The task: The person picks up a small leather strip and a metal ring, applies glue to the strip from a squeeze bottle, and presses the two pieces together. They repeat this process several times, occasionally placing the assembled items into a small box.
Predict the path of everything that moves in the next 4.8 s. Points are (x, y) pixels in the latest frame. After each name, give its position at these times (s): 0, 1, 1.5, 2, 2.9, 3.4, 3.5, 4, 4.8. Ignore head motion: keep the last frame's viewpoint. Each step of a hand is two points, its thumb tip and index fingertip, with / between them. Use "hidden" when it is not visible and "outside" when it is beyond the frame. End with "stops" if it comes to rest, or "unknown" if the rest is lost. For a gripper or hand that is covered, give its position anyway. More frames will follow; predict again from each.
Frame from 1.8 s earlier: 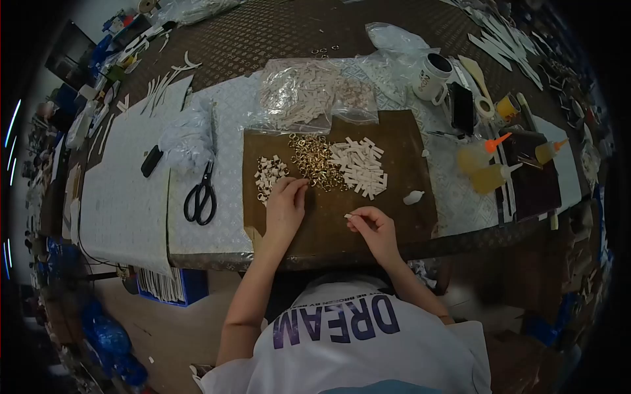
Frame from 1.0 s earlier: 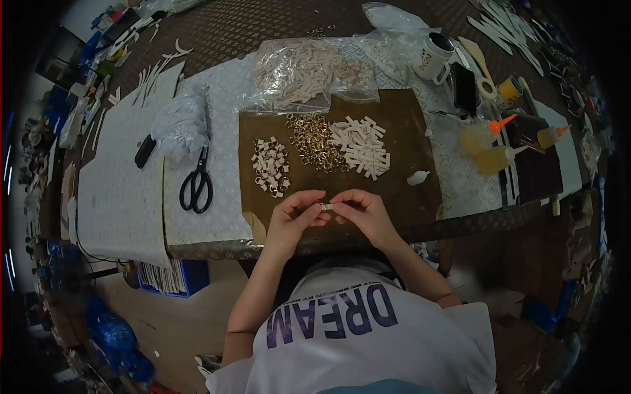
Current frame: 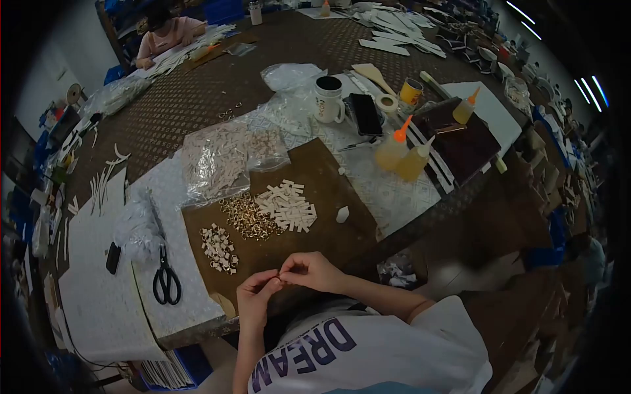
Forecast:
small white glue bottle: (342, 215) (308, 250) (300, 266) (297, 268) (306, 246) (344, 213) stops
small cream leather strip: (279, 277) (276, 267) (275, 271) (277, 274) (270, 270) (273, 271) (273, 271) (249, 268) hidden
gold metal ring: hidden (274, 266) (274, 271) (275, 274) (268, 269) (270, 271) (271, 271) (247, 269) (231, 275)
left hand: (275, 280)/(274, 272) (269, 271)/(268, 263) (270, 274)/(269, 267) (274, 277)/(272, 271) (264, 274)/(264, 267) (267, 273)/(267, 267) (267, 272)/(268, 267) (254, 267)/(243, 276) (238, 274)/(229, 290)
right hand: (284, 278)/(284, 276) (312, 259)/(306, 240) (302, 273)/(295, 257) (301, 277)/(292, 260) (307, 255)/(304, 239) (340, 219)/(340, 206) (340, 217)/(341, 205) (354, 225)/(363, 214) (280, 225)/(281, 221)

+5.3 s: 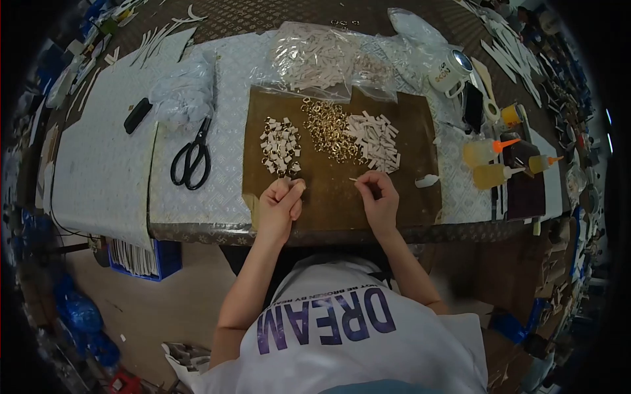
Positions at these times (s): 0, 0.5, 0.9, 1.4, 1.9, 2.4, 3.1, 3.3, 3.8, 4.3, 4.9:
small white glue bottle: (426, 181) (426, 181) (426, 181) (426, 181) (426, 181) (426, 181) (426, 181) (426, 181) (426, 181) (426, 181) (392, 203)
gold metal ring: (293, 182) (296, 180) (329, 205) (324, 210) hidden hidden hidden hidden hidden hidden hidden
small cream leather strip: (354, 179) (356, 184) (359, 184) (363, 185) (368, 186) (366, 187) (339, 201) (335, 204) (337, 207) (349, 201) (351, 195)
gold metal ring: hidden hidden hidden hidden (343, 158) (350, 173) (338, 201) (334, 204) (337, 205) (347, 198) (349, 193)
left hand: (299, 186)/(279, 201) (302, 183)/(285, 200) (325, 209)/(322, 203) (317, 214)/(317, 209) (339, 160)/(339, 153) (346, 172)/(347, 165) (329, 199)/(336, 190) (328, 205)/(333, 195) (333, 209)/(335, 199) (343, 201)/(342, 192) (343, 196)/(342, 187)
right hand: (361, 182)/(364, 182) (361, 186)/(362, 184) (341, 212)/(340, 205) (332, 214)/(327, 213) (375, 189)/(370, 185) (376, 190)/(371, 185) (351, 200)/(345, 197) (344, 203)/(342, 198) (344, 210)/(345, 208) (424, 192)/(444, 187) (387, 212)/(393, 191)

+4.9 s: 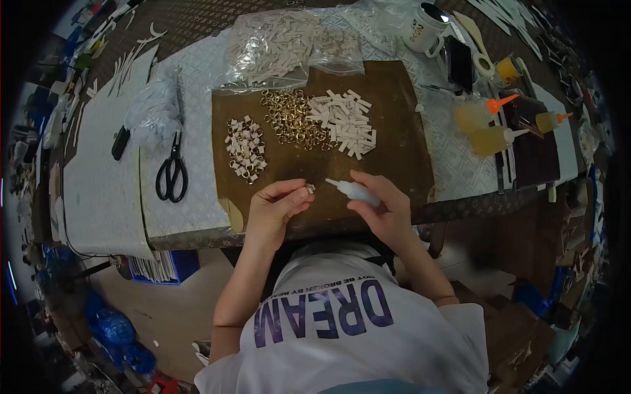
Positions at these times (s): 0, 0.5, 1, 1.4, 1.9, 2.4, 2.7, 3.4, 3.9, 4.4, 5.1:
small white glue bottle: (356, 192) (340, 200) (336, 204) (343, 196) (391, 159) (414, 156) stops
small cream leather strip: (311, 188) (307, 193) (306, 198) (303, 195) (304, 198) (303, 195) (284, 185) hidden hidden hidden hidden
gold metal ring: (309, 186) (304, 192) (304, 196) (301, 193) (301, 196) (300, 193) (279, 186) hidden hidden hidden hidden
left hand: (300, 192)/(301, 181) (298, 198)/(297, 187) (298, 202)/(298, 192) (291, 199)/(295, 189) (294, 199)/(295, 190) (295, 195)/(295, 189) (285, 186)/(274, 187) (282, 192)/(268, 202) (281, 190)/(265, 205) (279, 192)/(265, 205) (273, 193)/(258, 208)
right hand: (351, 204)/(354, 179) (336, 211)/(338, 186) (335, 213)/(334, 191) (341, 206)/(339, 187) (383, 169)/(386, 152) (400, 157)/(412, 147) (377, 168)/(390, 158) (336, 137)/(337, 127) (340, 165)/(341, 159) (318, 159)/(320, 158) (325, 154)/(327, 150)

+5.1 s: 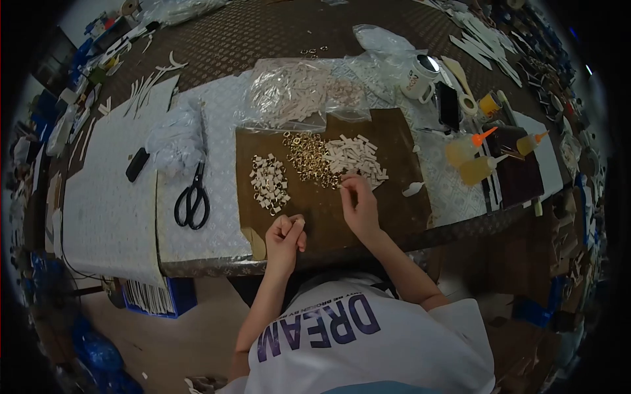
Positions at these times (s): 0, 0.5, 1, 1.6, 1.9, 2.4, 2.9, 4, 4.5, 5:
small white glue bottle: (412, 189) (412, 189) (412, 189) (412, 189) (412, 189) (412, 189) (412, 189) (386, 212) (366, 223) (361, 225)
small cream leather strip: hidden (318, 226) (286, 206) hidden hidden hidden hidden hidden hidden hidden
gold metal ring: hidden (316, 225) (285, 203) hidden hidden hidden hidden hidden hidden hidden
small cream leather strip: (340, 185) (324, 214) (322, 212) (358, 201) (352, 205) (338, 221) (339, 226) (337, 213) (335, 220) (334, 223)
gold metal ring: hidden hidden hidden (319, 175) (339, 205) (337, 221) (339, 223) (335, 210) (333, 218) (332, 222)
left hand: (300, 221)/(286, 234) (312, 231)/(309, 225) (283, 207)/(282, 201) (313, 178)/(313, 172) (333, 207)/(335, 198) (331, 224)/(334, 213) (333, 226)/(336, 218) (330, 215)/(329, 207) (329, 221)/(328, 213) (329, 226)/(328, 217)
right hand: (344, 188)/(346, 185) (327, 229)/(326, 221) (329, 218)/(326, 213) (367, 203)/(360, 200) (362, 205)/(356, 200) (348, 219)/(342, 215) (344, 227)/(346, 226) (384, 222)/(387, 200) (364, 232)/(365, 212) (361, 235)/(362, 214)

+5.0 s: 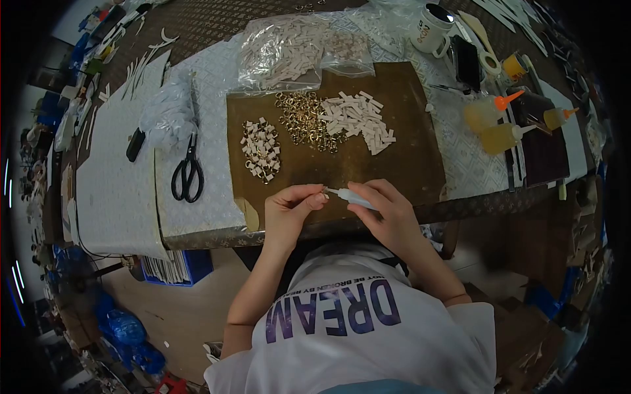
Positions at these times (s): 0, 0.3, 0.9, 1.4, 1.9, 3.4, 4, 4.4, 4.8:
small white glue bottle: (354, 198) (350, 198) (401, 157) (424, 155) (422, 157) stops
small cream leather strip: hidden hidden hidden hidden hidden (361, 123) (333, 181) stops
left hand: (319, 197)/(319, 187) (316, 197)/(316, 187) (310, 191)/(311, 183) (312, 192)/(313, 183) (311, 190)/(303, 184) (306, 192)/(289, 198) (314, 193)/(304, 204) (315, 201)/(315, 194) (313, 202)/(316, 194)
right hand: (354, 209)/(354, 186) (351, 209)/(351, 186) (399, 168)/(400, 150) (414, 158)/(422, 146) (413, 156)/(432, 146) (358, 129)/(364, 126) (336, 193)/(334, 186) (327, 206)/(325, 200) (320, 205)/(327, 209)

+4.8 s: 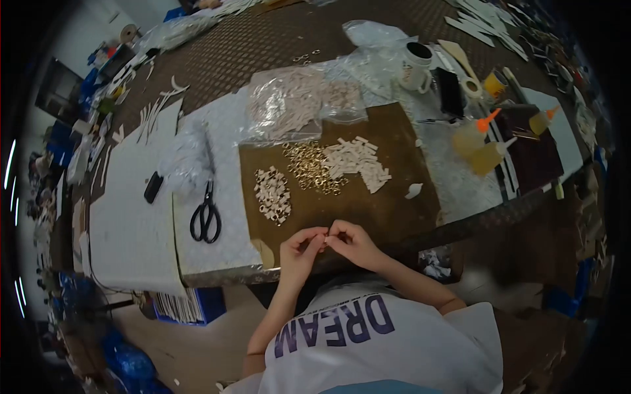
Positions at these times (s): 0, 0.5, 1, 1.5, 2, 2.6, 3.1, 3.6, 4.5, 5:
small white glue bottle: (413, 191) (413, 191) (413, 191) (413, 191) (413, 191) (413, 191) (413, 191) (407, 190) (360, 232) (361, 229)
small cream leather strip: (334, 217) (332, 216) (345, 213) (322, 231) (323, 239) (327, 239) (331, 232) (333, 225) (332, 231) (328, 230)
gold metal ring: hidden hidden (310, 186) (320, 233) (320, 238) (326, 237) (329, 231) (331, 222) (330, 229) (326, 229)
left hand: (322, 238)/(324, 231) (279, 203)/(279, 197) (307, 191)/(306, 184) (314, 233)/(320, 224) (315, 243)/(321, 233) (323, 241)/(327, 232) (325, 237)/(326, 227) (326, 227)/(325, 220) (326, 234)/(326, 226) (320, 234)/(321, 226)
right hand: (328, 241)/(334, 243) (338, 217)/(333, 212) (350, 214)/(347, 211) (332, 229)/(327, 227) (328, 237)/(328, 230) (334, 238)/(334, 235) (350, 227)/(351, 223) (400, 195)/(405, 181) (357, 243)/(356, 222) (360, 239)/(358, 220)

